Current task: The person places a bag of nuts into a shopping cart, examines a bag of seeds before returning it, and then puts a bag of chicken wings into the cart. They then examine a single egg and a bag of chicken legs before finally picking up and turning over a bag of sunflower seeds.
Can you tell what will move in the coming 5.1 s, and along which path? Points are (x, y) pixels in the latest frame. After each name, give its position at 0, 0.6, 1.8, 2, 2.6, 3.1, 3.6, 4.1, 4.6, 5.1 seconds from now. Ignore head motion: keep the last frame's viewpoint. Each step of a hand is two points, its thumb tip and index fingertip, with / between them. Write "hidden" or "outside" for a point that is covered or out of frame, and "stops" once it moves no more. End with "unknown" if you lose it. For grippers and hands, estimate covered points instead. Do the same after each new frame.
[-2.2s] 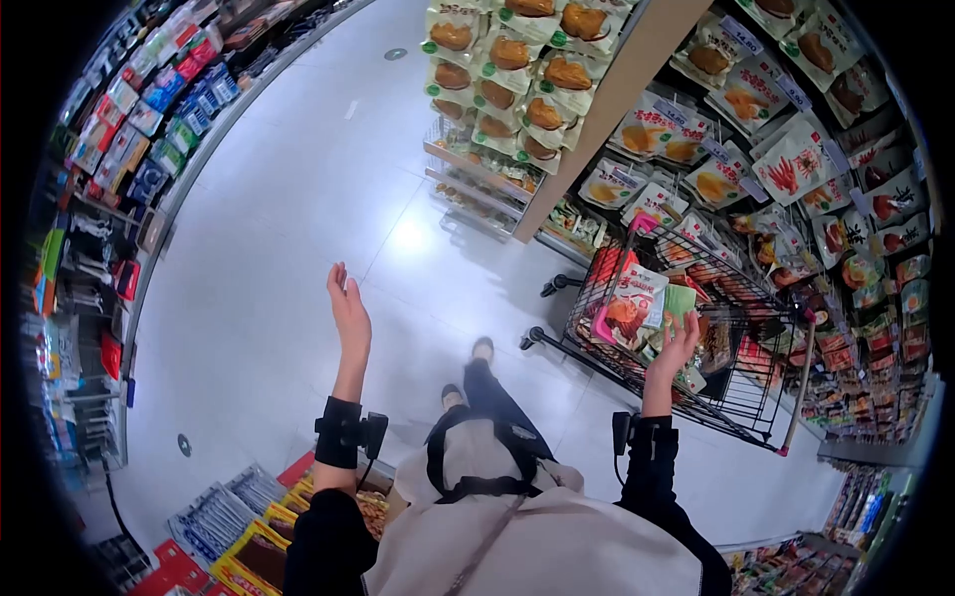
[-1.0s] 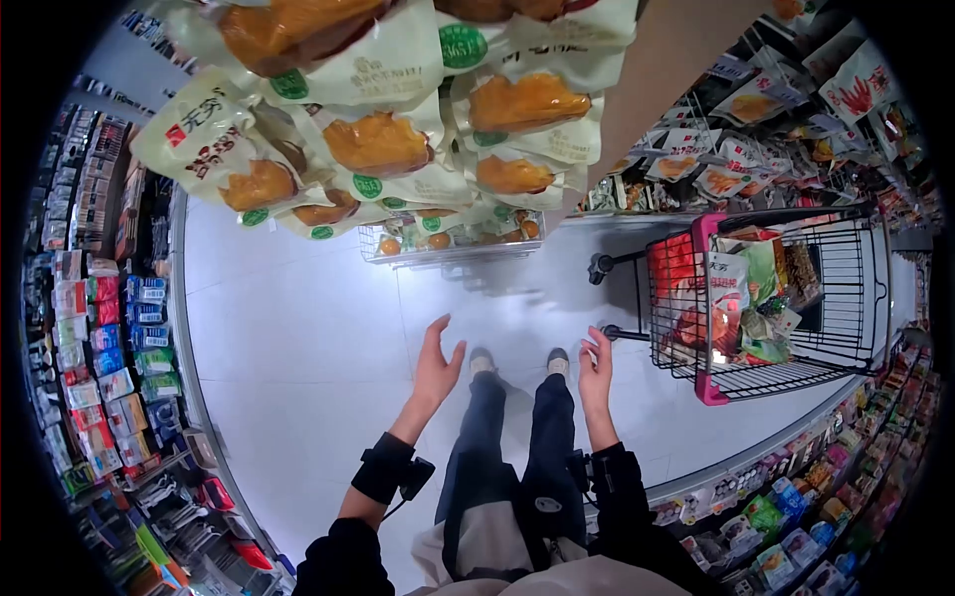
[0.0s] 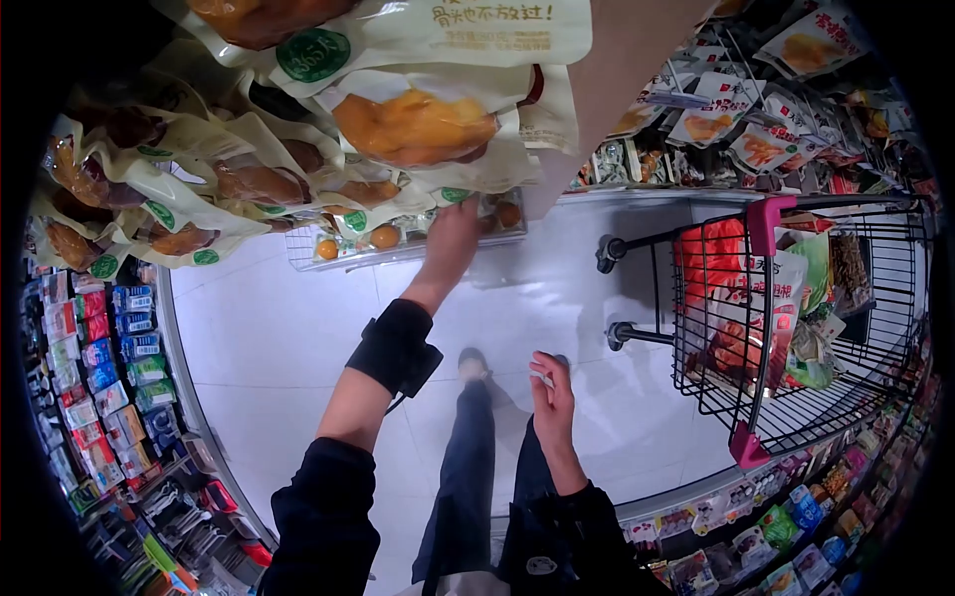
small vacuum-packed brown egg: hidden (478, 231) (526, 373) (522, 371) (534, 382) (564, 441) (563, 437) (558, 409) (568, 410) (580, 407)
left hand: (479, 222)/(476, 197) (463, 268)/(480, 237) (486, 358)/(505, 367) (485, 354)/(504, 366) (501, 375)/(518, 368) (532, 430)/(557, 411) (553, 459)/(561, 416) (548, 429)/(554, 390) (552, 433)/(564, 390) (571, 430)/(577, 388)
right hand: (535, 381)/(537, 357) (556, 374)/(555, 358) (564, 376)/(553, 375) (564, 370)/(550, 370) (568, 381)/(556, 381) (594, 448)/(597, 449) (605, 451)/(605, 446) (539, 470)/(540, 421) (545, 460)/(549, 409) (574, 460)/(585, 410)

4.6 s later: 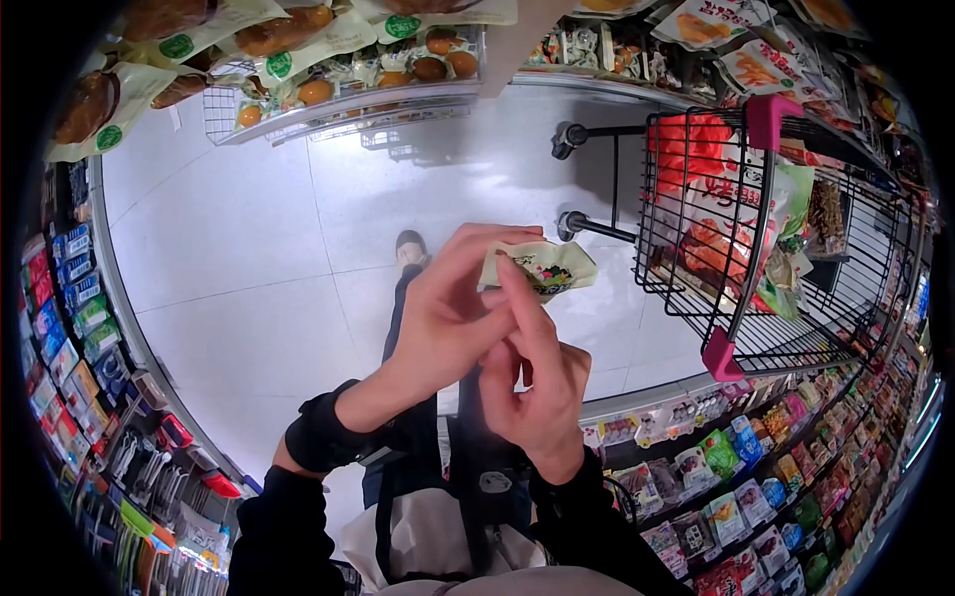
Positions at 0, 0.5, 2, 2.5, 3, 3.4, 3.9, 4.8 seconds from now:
small vacuum-packed brown egg: (539, 271) (555, 268) hidden hidden outside outside (823, 484) (867, 280)
left hand: (516, 304)/(535, 241) (540, 301)/(552, 242) unknown
right hand: (506, 342)/(515, 263) (544, 345)/(563, 272) unknown

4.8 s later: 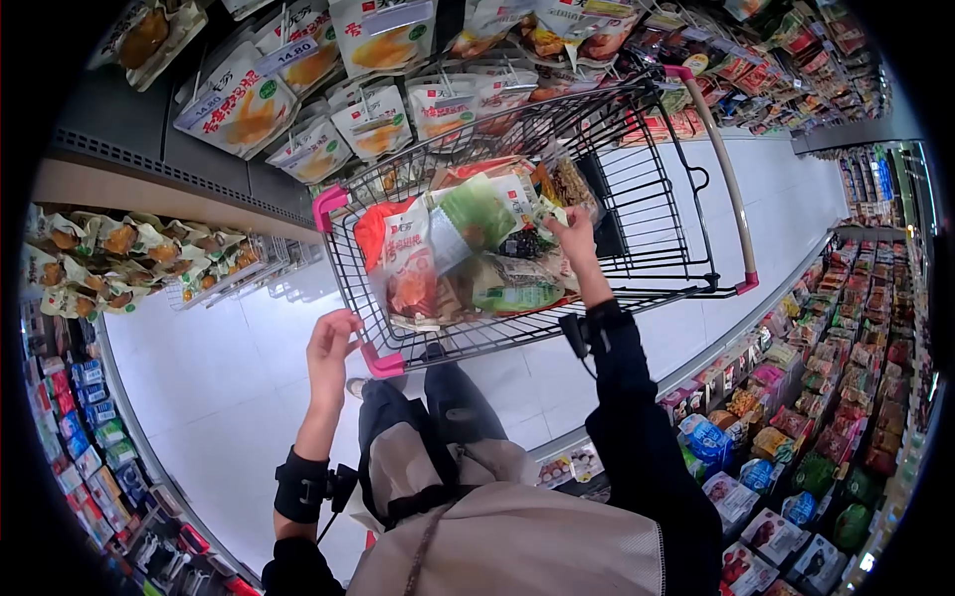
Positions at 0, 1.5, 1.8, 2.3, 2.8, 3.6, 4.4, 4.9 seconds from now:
left hand: (342, 322)/(350, 313) (346, 360)/(344, 339) (262, 401)/(257, 383) (201, 508)/(199, 496) (175, 503)/(173, 491) (111, 394)/(110, 383) (79, 359)/(80, 349) (81, 355)/(82, 346)
right hand: (545, 219)/(556, 216) (459, 234)/(454, 224) (373, 366)/(367, 357) (265, 472)/(262, 458) (232, 459)/(230, 445) (149, 344)/(151, 339) (92, 283)/(94, 270) (90, 272)/(93, 267)

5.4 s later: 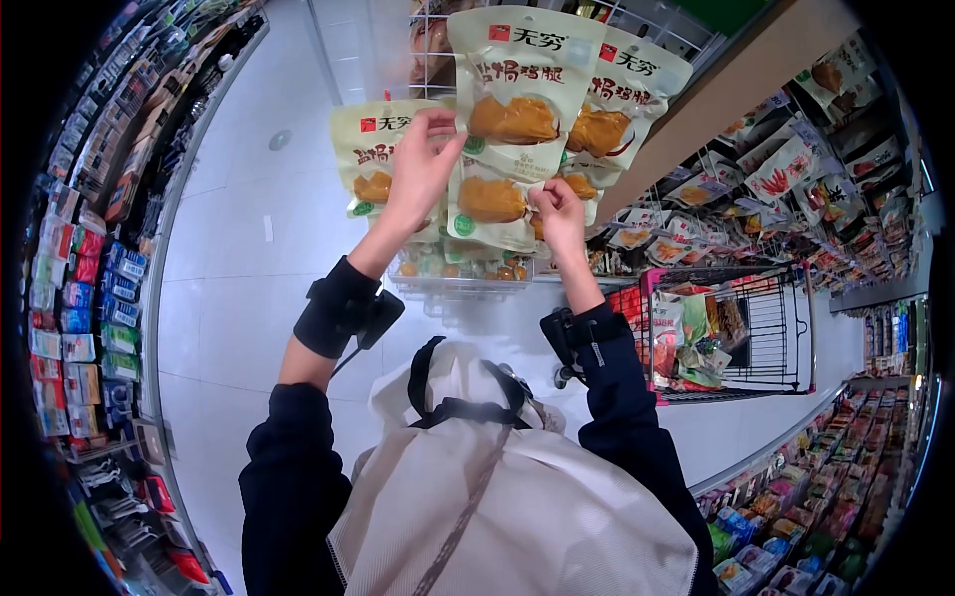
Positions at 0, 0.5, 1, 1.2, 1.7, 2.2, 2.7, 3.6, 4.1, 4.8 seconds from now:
pale green chicken leg pouch: (492, 198) (494, 194) (509, 208) (510, 212) (505, 173) (526, 208) (601, 266) (608, 260) (612, 253) (564, 241)
pale green chicken leg pouch: (521, 94) (532, 95) (540, 106) (550, 111) (565, 111) (553, 109) (521, 92) (519, 78) stops
left hand: (461, 136)/(450, 117) (482, 146)/(469, 139) (491, 166)/(483, 160) (510, 178)/(500, 170) (529, 183)/(517, 178) (511, 179)/(498, 169) (466, 147)/(459, 133) (545, 279)/(556, 268) (531, 258)/(539, 253) (568, 268)/(574, 343)
right hand: (533, 190)/(534, 193) (533, 188)/(531, 184) (554, 179)/(561, 166) (555, 179)/(554, 166) (560, 177)/(563, 164) (566, 201)/(570, 190) (642, 286)/(642, 285) (663, 291)/(662, 289) (660, 303)/(660, 299) (632, 287)/(624, 267)

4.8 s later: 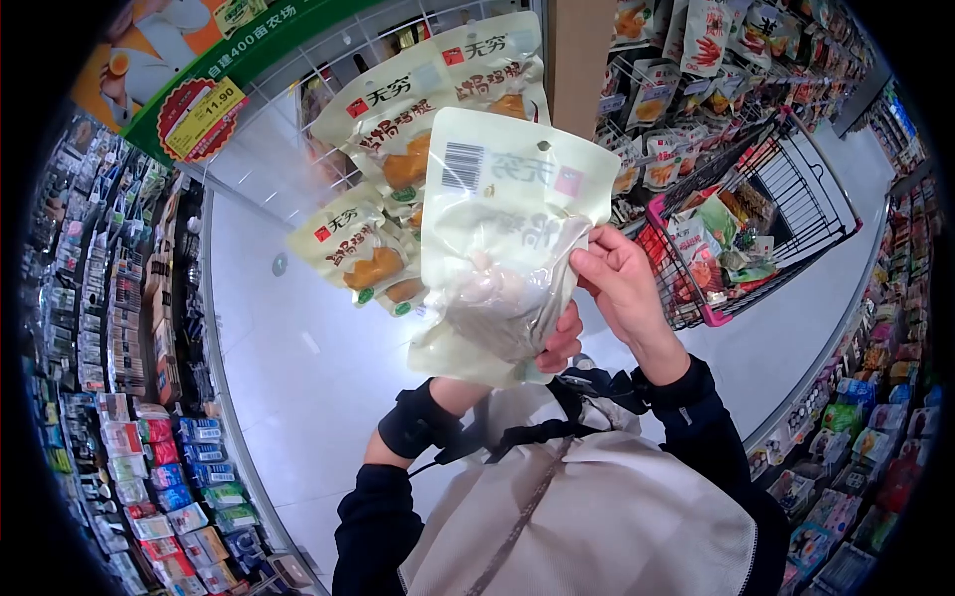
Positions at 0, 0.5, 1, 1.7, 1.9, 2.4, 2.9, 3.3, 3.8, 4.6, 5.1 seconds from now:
pale green chicken leg pouch: (504, 247) (522, 255) (524, 264) (515, 264) (513, 266) (513, 272) (567, 272) (646, 291) (772, 373) (822, 337) (818, 257)
left hand: (512, 272)/(557, 331) (495, 260)/(553, 281) (501, 326)/(500, 281) (499, 331)/(497, 289) (496, 335)/(494, 292) (491, 339)/(492, 295) (539, 328)/(546, 285) (617, 348)/(626, 306) (752, 425)/(753, 386) (802, 370)/(800, 346) (796, 270)/(792, 259)
right hand: (580, 254)/(566, 239) (590, 263)/(588, 258) (587, 267)/(597, 271) (583, 283)/(585, 222) (584, 281)/(583, 219) (612, 275)/(617, 217) (664, 281)/(680, 229) (749, 321)/(768, 272) (845, 410)/(867, 385) (835, 381)/(834, 374) (835, 294)/(836, 291)

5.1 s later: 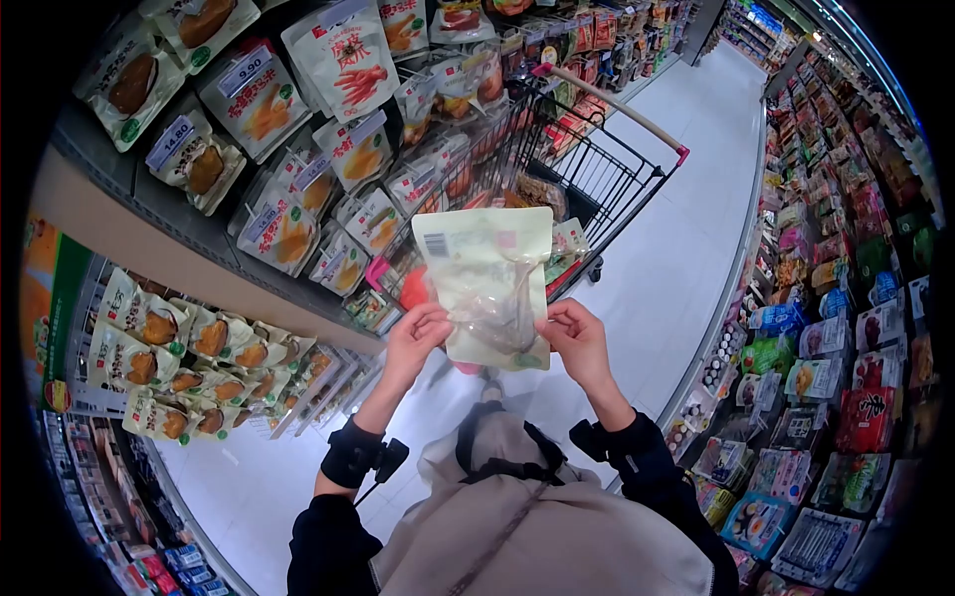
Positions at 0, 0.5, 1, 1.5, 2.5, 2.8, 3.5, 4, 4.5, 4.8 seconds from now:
pale green chicken leg pouch: (486, 288) (475, 255) (474, 224) (502, 206) (495, 215) (492, 215) (423, 256) (488, 221) (487, 229) (484, 236)
left hand: (446, 325)/(444, 309) (447, 290)/(439, 286) (465, 248)/(458, 248) (498, 224)/(490, 221) (505, 239)/(498, 238) (517, 234)/(498, 225) (433, 273)/(418, 270) (480, 224)/(477, 214) (476, 233)/(476, 226) (474, 257)/(474, 254)
right hand: (540, 324)/(542, 318) (524, 271)/(527, 266) (529, 217)/(532, 211) (559, 188)/(559, 185) (554, 196)/(556, 192) (549, 195)/(549, 190) (611, 235)/(603, 229) stops

